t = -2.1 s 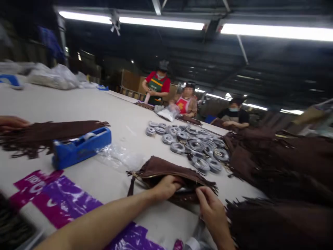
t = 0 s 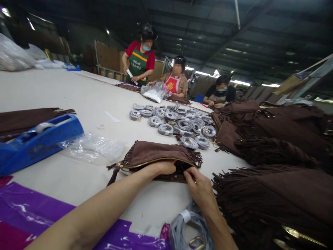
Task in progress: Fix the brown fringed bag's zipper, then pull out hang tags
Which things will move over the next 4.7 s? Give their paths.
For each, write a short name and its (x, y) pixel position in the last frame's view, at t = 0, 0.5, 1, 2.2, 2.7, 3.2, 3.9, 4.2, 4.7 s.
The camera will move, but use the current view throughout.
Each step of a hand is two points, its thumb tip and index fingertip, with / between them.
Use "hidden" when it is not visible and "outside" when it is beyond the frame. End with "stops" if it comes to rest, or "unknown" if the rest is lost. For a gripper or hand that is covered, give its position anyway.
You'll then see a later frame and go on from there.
right hand: (187, 172)/(185, 177) (185, 171)/(182, 172) (185, 166)/(184, 167) (206, 165)/(203, 159) unknown

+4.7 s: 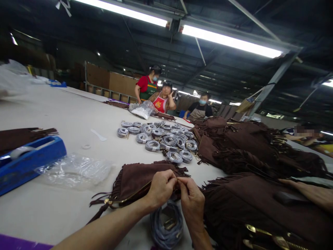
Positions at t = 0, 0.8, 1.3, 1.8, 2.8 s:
brown fringed bag: (147, 181) (147, 182) (148, 181) (149, 179) (154, 186)

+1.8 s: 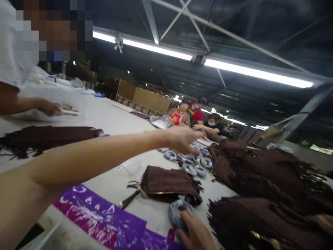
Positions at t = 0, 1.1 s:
brown fringed bag: (169, 185) (173, 191)
left hand: (197, 157)/(202, 140) (168, 196)/(169, 194)
right hand: (180, 236)/(176, 223) (171, 200)/(172, 201)

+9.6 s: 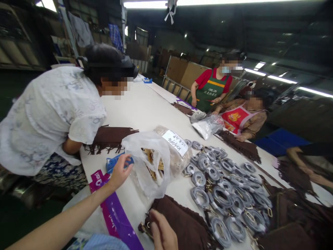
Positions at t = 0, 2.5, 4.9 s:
small white plastic bag of tags: hidden (140, 213) (131, 187)
left hand: (132, 164)/(131, 156) (120, 221)/(136, 187) (126, 181)/(127, 182)
right hand: (150, 217)/(148, 204) (139, 209)/(141, 217) unknown

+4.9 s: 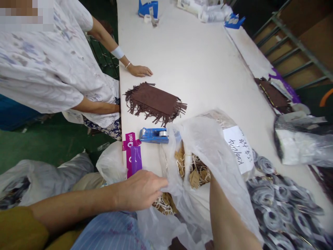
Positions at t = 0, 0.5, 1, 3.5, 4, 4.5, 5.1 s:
small white plastic bag of tags: (164, 212) (170, 220) (169, 225) (169, 213) (170, 213) (169, 213) (163, 234)
bunch of brown hang tags: hidden hidden (228, 190) hidden hidden (252, 199) (210, 228)
left hand: (158, 193)/(159, 194) (165, 192)/(165, 194) (182, 190)/(179, 193) (185, 176)/(181, 182) (184, 174)/(179, 179) (184, 167)/(179, 172) (193, 191)/(191, 194)

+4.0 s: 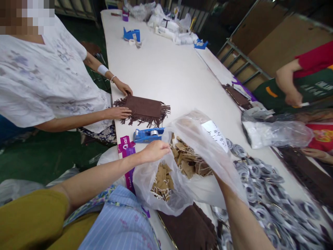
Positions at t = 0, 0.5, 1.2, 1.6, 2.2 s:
small white plastic bag of tags: (162, 182) (162, 183) (157, 191) (161, 193) (162, 186)
bunch of brown hang tags: hidden (209, 153) (186, 174) (166, 191) (166, 191)
left hand: (169, 151)/(167, 156) (170, 147)/(166, 151) (174, 155)/(174, 161) (176, 160)/(175, 165) (169, 131)/(162, 117)

